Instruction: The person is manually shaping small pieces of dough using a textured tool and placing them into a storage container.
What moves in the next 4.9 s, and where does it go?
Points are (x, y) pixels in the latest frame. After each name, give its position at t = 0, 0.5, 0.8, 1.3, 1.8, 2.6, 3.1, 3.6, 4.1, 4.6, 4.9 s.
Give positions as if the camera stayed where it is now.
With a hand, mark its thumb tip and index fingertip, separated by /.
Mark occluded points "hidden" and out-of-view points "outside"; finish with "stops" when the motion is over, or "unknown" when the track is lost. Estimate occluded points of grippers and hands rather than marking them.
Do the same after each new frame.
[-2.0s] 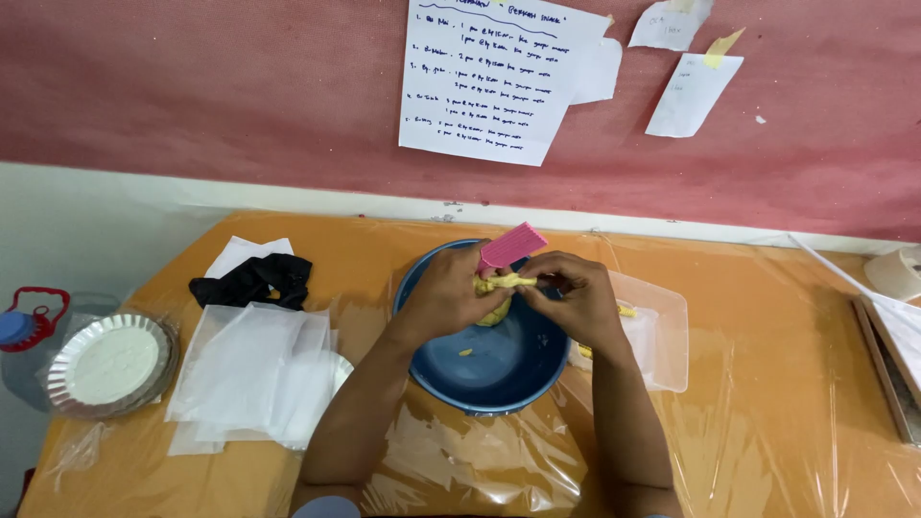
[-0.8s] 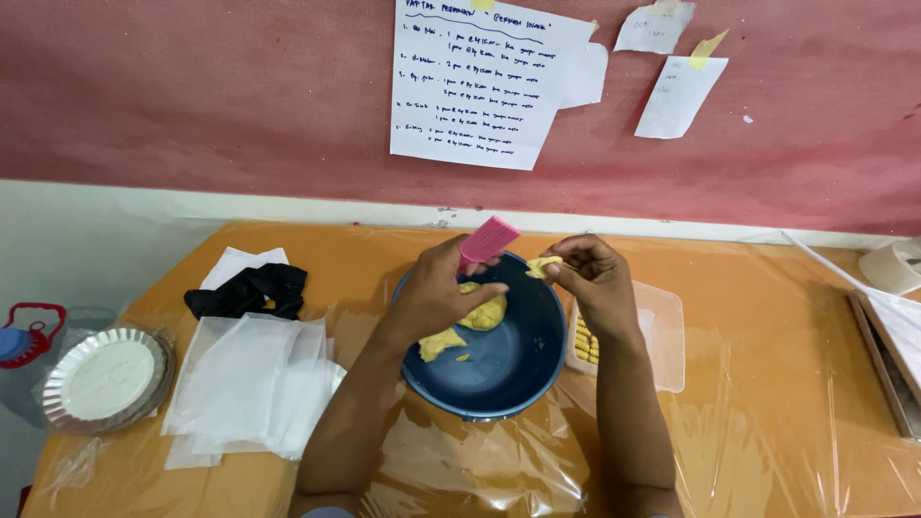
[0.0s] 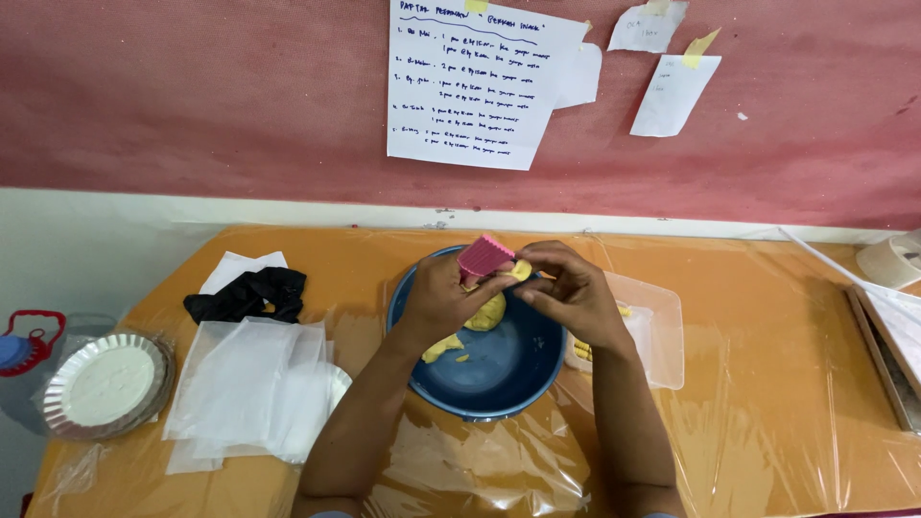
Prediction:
pink ridged shaping paddle: (485, 258) (484, 244) (492, 252) (460, 241) (479, 241) (502, 283) (514, 288) (516, 289) (519, 275) (529, 285) (528, 287)
small yellow dough piece: (520, 270) (521, 283) (516, 294) (562, 270) (547, 277) (504, 293) (511, 294) (514, 290) (516, 277) (522, 290) (528, 291)
left hand: (508, 279)/(488, 284) (516, 294)/(506, 283) (513, 307)/(509, 289) (484, 286)/(478, 276) (485, 286)/(470, 282) (500, 319)/(475, 307) (494, 305)/(477, 309) (496, 306)/(475, 312) (511, 313)/(482, 314) (517, 324)/(494, 328) (516, 323)/(492, 325)
right hand: (521, 293)/(524, 256) (521, 293)/(524, 270) (521, 302)/(518, 286) (556, 278)/(563, 268) (545, 283)/(549, 270) (499, 298)/(503, 290) (507, 303)/(512, 261) (509, 300)/(509, 275) (520, 276)/(507, 287) (520, 276)/(501, 299) (525, 279)/(503, 304)

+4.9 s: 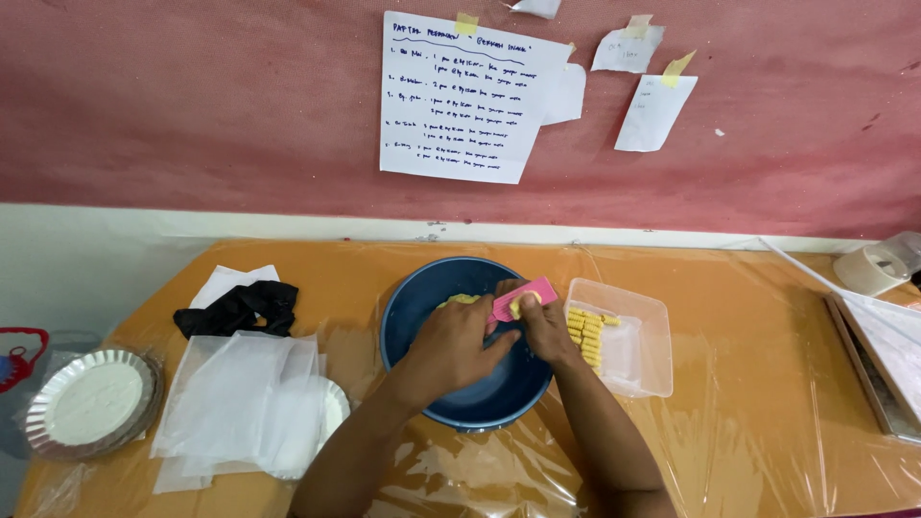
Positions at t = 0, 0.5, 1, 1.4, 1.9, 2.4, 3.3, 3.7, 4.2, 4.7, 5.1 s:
pink ridged shaping paddle: (522, 298) (515, 285) (479, 253) (457, 245) (454, 239) (444, 244) (480, 247) (479, 238) (494, 253) (507, 260) (508, 260)
small yellow dough piece: (522, 302) (511, 320) hidden hidden hidden (460, 330) (478, 246) (478, 245) (493, 259) (496, 271) (501, 277)
left hand: (511, 334)/(487, 336) (507, 324)/(487, 328) (477, 291)/(463, 297) (454, 265)/(438, 265) (450, 263)/(443, 266) (429, 269)/(446, 264) (465, 274)/(485, 266) (474, 247)/(478, 269) (483, 253)/(480, 281) (492, 269)/(496, 291) (493, 268)/(492, 291)
right hand: (520, 291)/(498, 315) (504, 271)/(490, 307) (499, 256)/(501, 281) (473, 325)/(472, 314) (463, 354)/(453, 342) (460, 336)/(459, 329) (480, 259)/(476, 250) (486, 253)/(480, 249) (495, 265)/(505, 247) (499, 256)/(494, 280) (501, 252)/(500, 284)

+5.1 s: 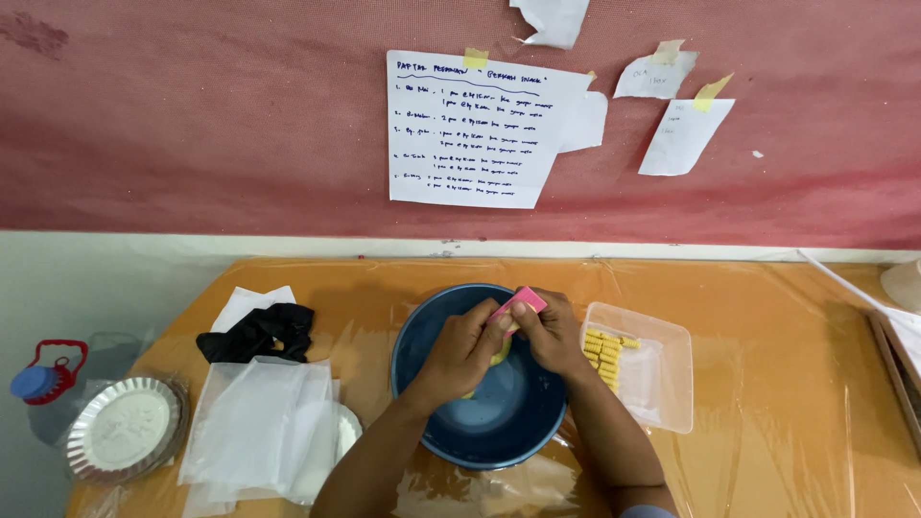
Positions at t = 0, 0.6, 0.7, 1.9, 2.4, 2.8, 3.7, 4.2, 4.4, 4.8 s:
small yellow dough piece: (512, 322) (514, 316) (512, 316) (505, 314) (508, 310) (508, 310) (513, 313) (514, 317) (523, 326) (528, 311)
left hand: (504, 314)/(504, 336) (508, 308)/(507, 350) (506, 312)/(504, 348) (514, 318)/(502, 342) (512, 320)/(504, 342) (510, 314)/(503, 342) (504, 305)/(496, 348) (501, 303)/(498, 350) (513, 316)/(502, 358) (503, 306)/(497, 350)

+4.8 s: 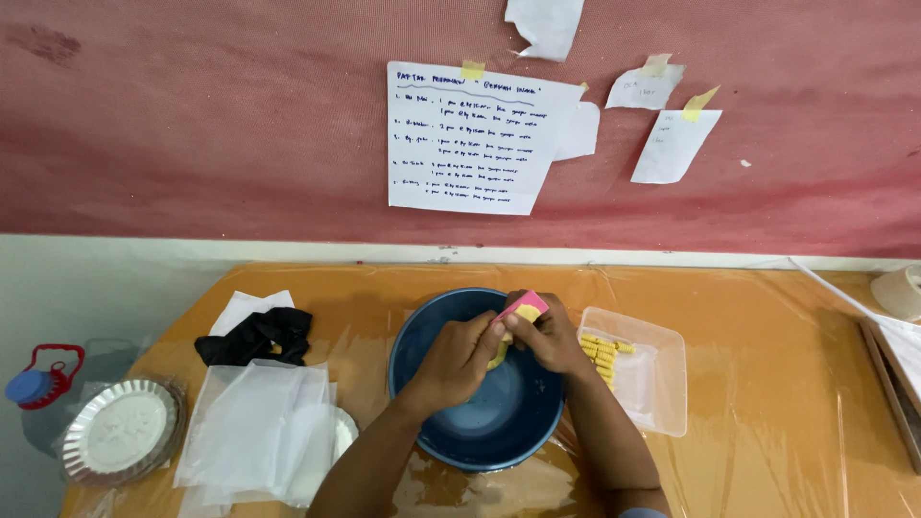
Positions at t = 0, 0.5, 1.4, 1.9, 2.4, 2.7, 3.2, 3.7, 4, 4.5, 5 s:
pink ridged shaping paddle: (524, 308) (521, 307) (511, 296) (510, 299) (510, 298) (508, 299) (511, 301) (519, 309) (521, 310) (513, 320) (504, 318)
small yellow dough piece: (525, 314) (520, 312) (510, 302) (507, 305) (507, 304) (507, 304) (510, 305) (517, 314) (520, 314) (514, 320) (506, 317)
left hand: (500, 308)/(495, 351) (501, 308)/(499, 354) (488, 303)/(491, 345) (489, 304)/(488, 349) (486, 303)/(488, 348) (483, 303)/(490, 347) (487, 304)/(488, 350) (494, 305)/(493, 350) (498, 311)/(496, 351) (507, 336)/(502, 326) (509, 324)/(502, 319)
right hand: (504, 313)/(504, 329) (511, 313)/(504, 332) (496, 312)/(492, 328) (506, 311)/(503, 334) (510, 319)/(498, 331) (494, 318)/(496, 330) (503, 317)/(499, 337) (507, 313)/(507, 333) (503, 310)/(511, 343) (505, 321)/(509, 349) (512, 311)/(507, 333)

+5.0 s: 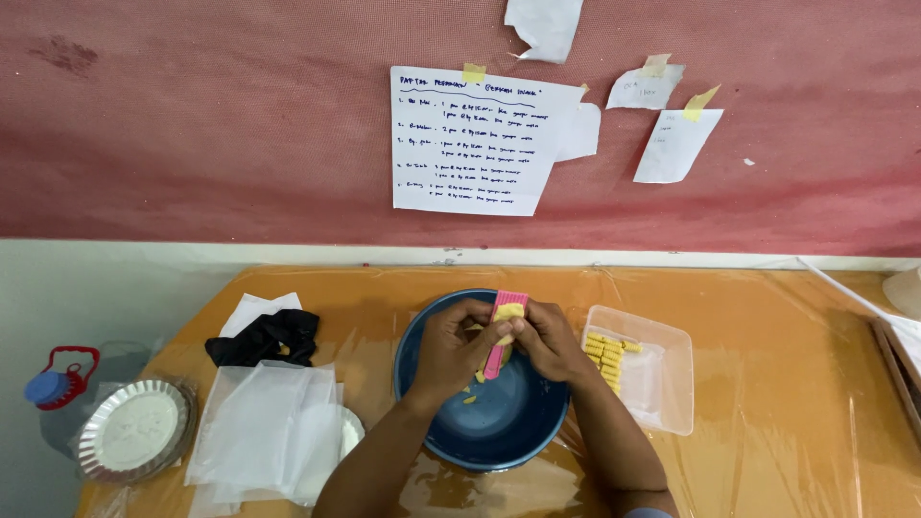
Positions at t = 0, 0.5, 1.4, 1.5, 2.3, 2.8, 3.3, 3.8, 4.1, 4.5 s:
pink ridged shaping paddle: (507, 318) (509, 326) (513, 335) (511, 333) (511, 339) (508, 346) (501, 335) (472, 305) (473, 308) (484, 316)
small yellow dough piece: (508, 317) (509, 329) (511, 339) (510, 338) (509, 343) (507, 349) (501, 333) (470, 302) (473, 306) (482, 313)
left hand: (511, 323)/(505, 319) (512, 332)/(505, 333) (516, 336)/(506, 334) (523, 342)/(508, 329) (518, 338)/(513, 318) (508, 328)/(508, 316) (494, 322)/(493, 305) (461, 297)/(456, 278) (461, 299)/(459, 287) (472, 306)/(473, 293)
right hand: (514, 310)/(510, 332) (522, 320)/(517, 334) (528, 323)/(520, 333) (524, 321)/(519, 334) (525, 324)/(517, 336) (520, 322)/(510, 340) (532, 327)/(510, 339) (493, 325)/(485, 326) (488, 329)/(488, 293) (481, 360)/(485, 282)

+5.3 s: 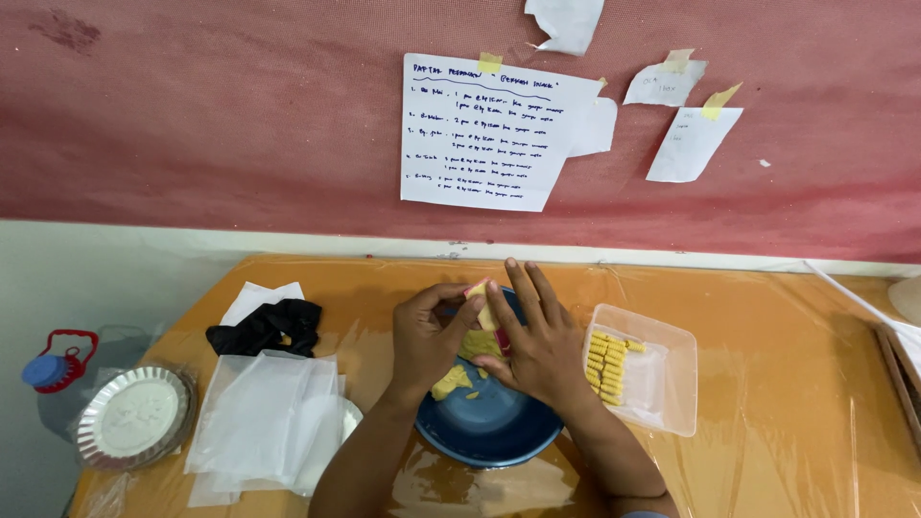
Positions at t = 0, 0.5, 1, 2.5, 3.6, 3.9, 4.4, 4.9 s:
pink ridged shaping paddle: (488, 308) (500, 322) (500, 318) (514, 334) (470, 291) (459, 304) stops
small yellow dough piece: (484, 305) (499, 319) (497, 315) (513, 333) (467, 288) (455, 301) stops
left hand: (481, 298)/(478, 287) (490, 308)/(490, 296) (486, 307)/(491, 299) (512, 318)/(510, 311) (456, 283)/(457, 270) (464, 288)/(474, 288) (473, 295)/(480, 294) (485, 297)/(486, 307)
right hand: (467, 358)/(486, 279) (526, 307)/(492, 313) (510, 307)/(491, 309) (526, 307)/(522, 332) (500, 315)/(507, 341) (491, 327)/(501, 347) stops

